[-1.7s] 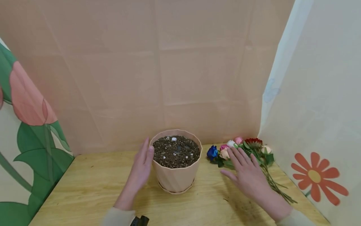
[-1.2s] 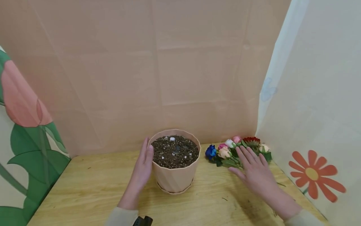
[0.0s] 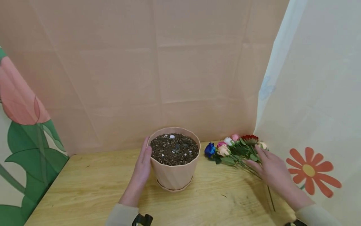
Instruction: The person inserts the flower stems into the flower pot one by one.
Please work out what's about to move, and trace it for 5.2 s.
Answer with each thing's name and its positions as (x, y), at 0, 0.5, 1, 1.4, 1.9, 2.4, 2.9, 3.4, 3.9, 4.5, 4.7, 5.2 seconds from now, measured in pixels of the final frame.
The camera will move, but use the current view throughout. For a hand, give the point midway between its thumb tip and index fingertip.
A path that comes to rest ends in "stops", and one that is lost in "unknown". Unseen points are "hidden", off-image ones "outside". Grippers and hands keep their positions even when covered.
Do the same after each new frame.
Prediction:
peach rose: (263, 149) (263, 149) (263, 149) (263, 149) (263, 149) (263, 149) (263, 158) (263, 155) (266, 148) (258, 133) (254, 128) (245, 115)
right hand: (258, 153) (265, 155) (268, 157) (270, 159) (270, 161) (270, 163) (272, 165) (273, 162) (273, 155) (262, 142) (259, 137) (250, 125)

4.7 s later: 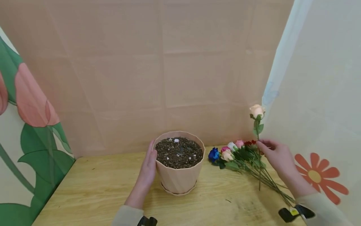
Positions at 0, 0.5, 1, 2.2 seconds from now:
peach rose: (258, 131) (250, 117) (243, 101) (186, 90)
right hand: (263, 142) (254, 130) (245, 115) (189, 104)

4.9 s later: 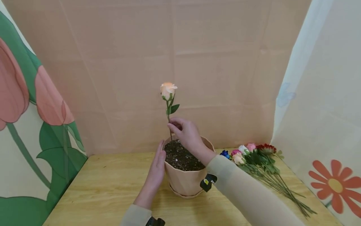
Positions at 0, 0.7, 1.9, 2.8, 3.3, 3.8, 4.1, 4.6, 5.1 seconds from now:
right hand: (175, 124) (178, 129) (178, 130) (189, 124) (213, 123) (238, 127) (255, 135) (281, 147) (292, 159)

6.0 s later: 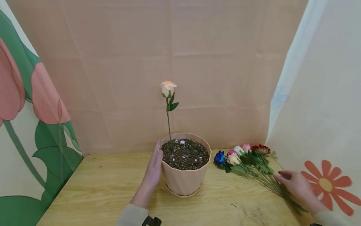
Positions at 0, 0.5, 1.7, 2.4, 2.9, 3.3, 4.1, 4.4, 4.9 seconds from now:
red gerbera flower: (267, 159) (267, 159) (270, 158) (272, 151) (265, 144) (254, 134) (243, 120) (239, 113) (220, 103)
right hand: (283, 173) (281, 174) (281, 171) (285, 162) (277, 154) (266, 146) (250, 132) (245, 125) (225, 116)

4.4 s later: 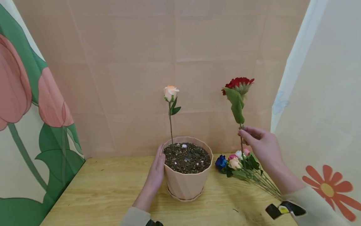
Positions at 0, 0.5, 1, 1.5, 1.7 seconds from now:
red gerbera flower: (240, 117) (222, 107) (206, 104) (194, 110) (188, 111)
right hand: (247, 129) (226, 120) (208, 117) (195, 121) (191, 123)

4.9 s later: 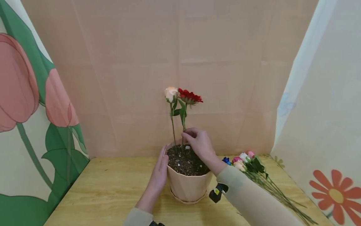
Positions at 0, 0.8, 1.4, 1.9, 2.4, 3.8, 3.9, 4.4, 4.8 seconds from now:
right hand: (189, 134) (203, 129) (228, 132) (252, 140) (273, 154) (282, 179) (282, 180) (281, 183) (278, 185)

